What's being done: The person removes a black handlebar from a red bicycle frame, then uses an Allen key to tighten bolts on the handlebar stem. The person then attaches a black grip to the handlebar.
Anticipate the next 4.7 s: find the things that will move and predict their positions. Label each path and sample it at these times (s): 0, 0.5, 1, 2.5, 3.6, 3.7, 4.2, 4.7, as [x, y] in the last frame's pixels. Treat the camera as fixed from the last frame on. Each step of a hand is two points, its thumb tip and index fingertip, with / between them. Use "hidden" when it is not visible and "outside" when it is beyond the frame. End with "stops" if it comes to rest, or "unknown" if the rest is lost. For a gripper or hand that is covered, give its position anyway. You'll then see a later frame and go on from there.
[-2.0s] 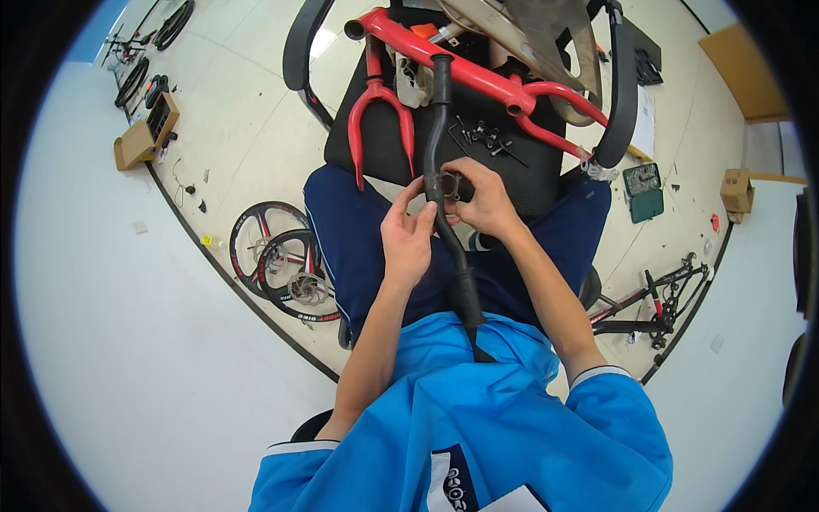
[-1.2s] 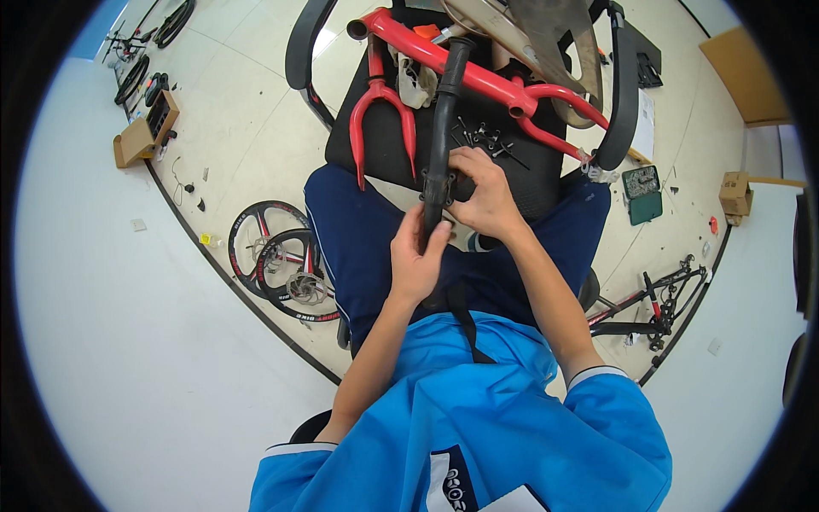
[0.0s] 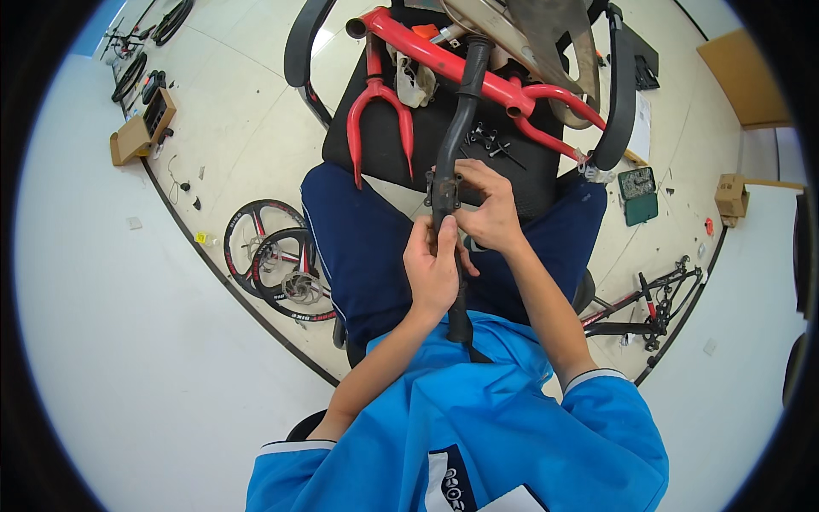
black handlebar with grips: [444, 196] [451, 195] [450, 197] [466, 198] [452, 207] [446, 212] [452, 215] [457, 206]
black handlebar stem: [467, 195] [473, 195] [473, 196] [452, 188] [443, 213] [436, 214] [442, 216] [445, 213]
left hand: [447, 218]/[452, 231] [453, 214]/[464, 229] [465, 235]/[450, 226] [464, 252]/[481, 263] [474, 224]/[455, 175] [466, 227]/[452, 180] [474, 232]/[457, 184] [472, 220]/[455, 194]
right hand: [449, 205]/[439, 171] [455, 205]/[445, 170] [459, 209]/[452, 175] [466, 182]/[457, 155] [442, 203]/[439, 185] [437, 209]/[433, 192] [462, 175]/[443, 172] [461, 179]/[456, 171]

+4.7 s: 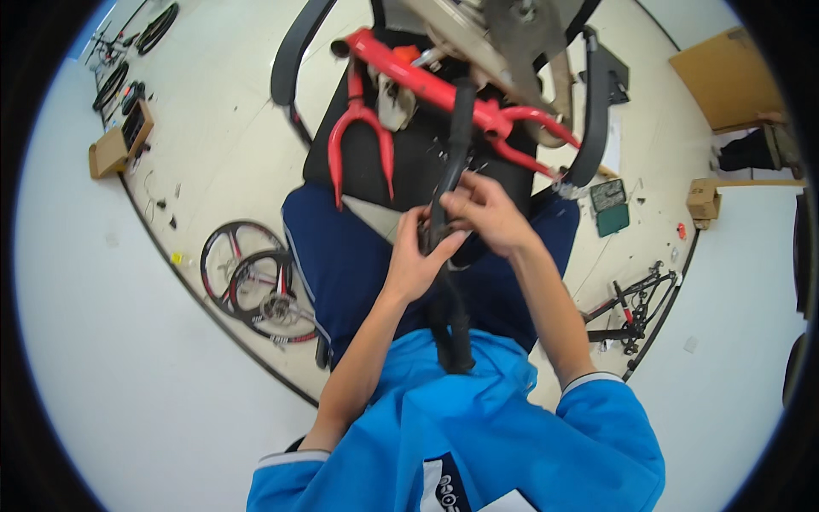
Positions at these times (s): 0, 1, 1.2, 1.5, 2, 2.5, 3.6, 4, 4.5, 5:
black handlebar with grips: [438, 225] [440, 224] [440, 229] [440, 222] [412, 228] [415, 236] [443, 277] [441, 264] [444, 229] [447, 203]
black handlebar stem: [426, 233] [428, 229] [429, 228] [429, 227] hidden hidden [451, 290] [449, 283] [444, 262] [439, 235]
black stem faceplate: [470, 159] [470, 159] [470, 159] [463, 158] [457, 157] [438, 213] [435, 278] [435, 268] [436, 237] [442, 211]
left hand: [453, 238]/[434, 214] [455, 237]/[440, 224] [454, 235]/[444, 229] [450, 225]/[440, 223] [421, 223]/[421, 222] [424, 227]/[429, 223] [429, 273]/[461, 271] [417, 260]/[461, 257] [414, 239]/[453, 239] [450, 242]/[450, 218]
right hand: [442, 200]/[436, 192] [443, 211]/[439, 210] [444, 210]/[442, 212] [442, 200]/[442, 202] [458, 165]/[465, 145] [456, 228]/[443, 192] [462, 283]/[432, 258] [459, 280]/[428, 248] [446, 255]/[436, 212] [452, 217]/[440, 186]

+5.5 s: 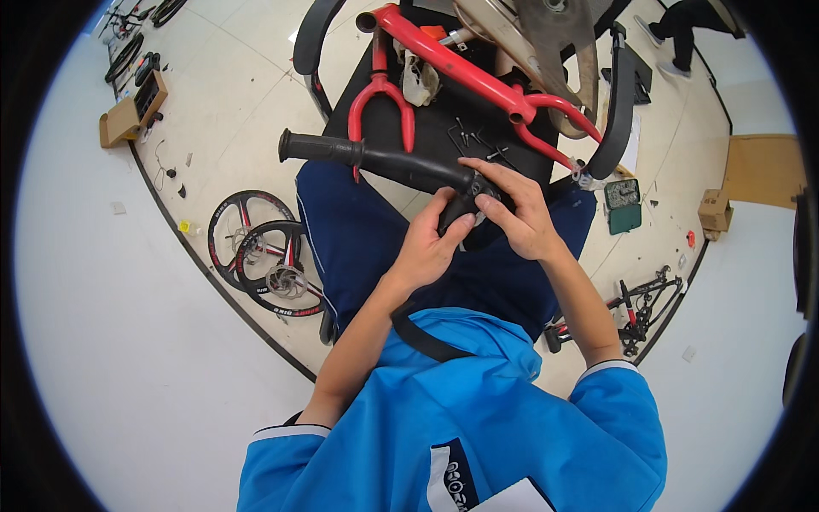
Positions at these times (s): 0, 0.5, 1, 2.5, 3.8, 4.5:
black handlebar with grips: [471, 183] [476, 204] [481, 221] [423, 218] [437, 246] [447, 252]
black handlebar stem: [456, 214] [452, 224] hidden [413, 231] [422, 235] [431, 238]
black stem faceplate: [480, 186] [495, 207] [498, 219] [433, 213] [455, 243] [464, 248]
small stem bolt: hidden hidden hidden [469, 136] [467, 231] [470, 231]
left hand: [472, 218]/[468, 197] [494, 246]/[467, 171] [509, 253]/[480, 185] [443, 230]/[419, 194] [460, 268]/[444, 220] [468, 269]/[456, 226]
right hand: [482, 201]/[467, 163] [494, 231]/[471, 172] [500, 244]/[474, 187] [472, 138]/[468, 131] [486, 239]/[478, 227] [471, 238]/[487, 228]

